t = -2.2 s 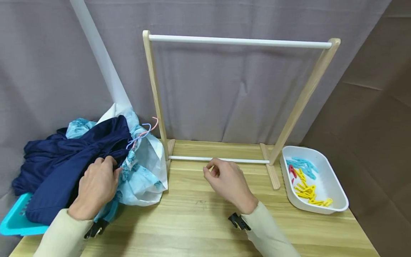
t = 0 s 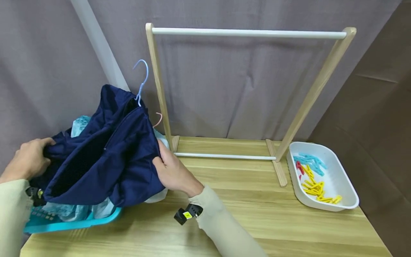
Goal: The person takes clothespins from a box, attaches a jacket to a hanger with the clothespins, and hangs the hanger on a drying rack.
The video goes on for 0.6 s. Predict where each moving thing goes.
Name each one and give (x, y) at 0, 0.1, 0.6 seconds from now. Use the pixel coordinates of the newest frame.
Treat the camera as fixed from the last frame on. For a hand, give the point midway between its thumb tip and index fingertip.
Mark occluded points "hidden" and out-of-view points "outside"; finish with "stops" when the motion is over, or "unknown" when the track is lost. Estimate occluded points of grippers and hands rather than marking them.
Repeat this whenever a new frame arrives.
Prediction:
navy jacket on a blue hanger: (106, 153) (106, 152) (115, 135)
right hand: (158, 146) (157, 144) (166, 130)

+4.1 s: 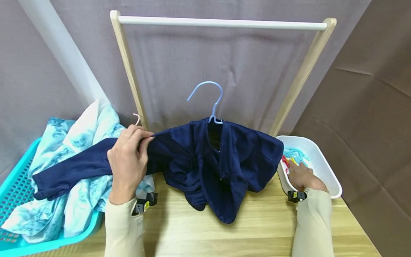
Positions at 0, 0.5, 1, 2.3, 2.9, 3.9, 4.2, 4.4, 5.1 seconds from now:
yellow clothespin: hidden (293, 171) (293, 172) (306, 137) (264, 138) (262, 131) stops
yellow clothespin: hidden hidden hidden hidden hidden hidden hidden (293, 167) (284, 144)
right hand: (294, 165) (299, 172) (301, 172) (304, 134) (269, 133) (294, 171) (296, 173) (295, 168) (285, 140)

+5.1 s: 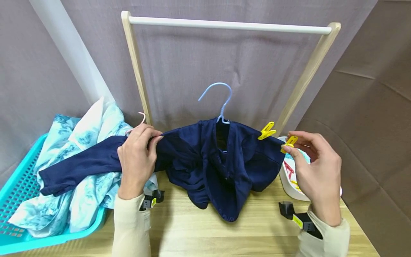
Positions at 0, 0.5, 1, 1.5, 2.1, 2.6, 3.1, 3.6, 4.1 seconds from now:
navy jacket on a blue hanger: (215, 160) (213, 166) (219, 168) (216, 163) (217, 165) (211, 147) (197, 147) (195, 159) (172, 142)
yellow clothespin: (267, 131) (268, 131) (273, 136) (270, 137) (275, 152) (260, 145) (228, 143) (182, 125) (133, 83)
yellow clothespin: (289, 144) (185, 130) (170, 132) (166, 131) (172, 127) (214, 91) (210, 90) (231, 97) (233, 80)
left hand: (169, 133) (171, 134) (172, 134) (171, 134) (173, 132) (252, 175) (232, 181) (171, 156) (102, 108)
right hand: (290, 140) (189, 130) (172, 131) (283, 131) (280, 164) (259, 159) (225, 161) (228, 151) (244, 143)

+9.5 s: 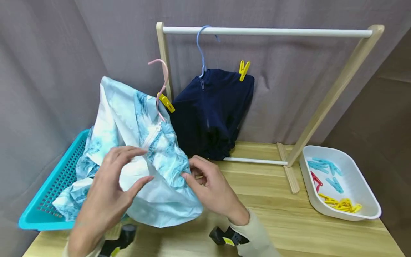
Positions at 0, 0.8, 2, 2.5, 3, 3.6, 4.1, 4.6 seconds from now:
light blue and white jacket on a pink hanger: (138, 153) (140, 162) (128, 187) (213, 187) (285, 154) (256, 150) (250, 168) (249, 161)
left hand: (156, 165) (126, 173) (83, 173) (167, 182) (252, 150) (235, 177) (186, 147) (183, 142)
right hand: (188, 174) (185, 176) (211, 180) (311, 158) (372, 147) (340, 137) (320, 144) (271, 147)

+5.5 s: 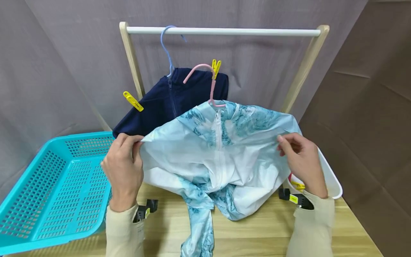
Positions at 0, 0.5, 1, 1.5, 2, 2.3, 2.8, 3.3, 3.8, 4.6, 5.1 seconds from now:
yellow clothespin: hidden hidden (294, 179) (301, 173) (308, 146) (318, 139) (289, 124) (266, 128) (262, 113) (262, 110) (262, 110)
yellow clothespin: hidden hidden hidden hidden hidden hidden hidden hidden hidden (306, 177) (310, 153)
right hand: (284, 140) (303, 175) (298, 179) (307, 166) (316, 140) (321, 132) (300, 118) (275, 123) (309, 146) (313, 170) (309, 149)

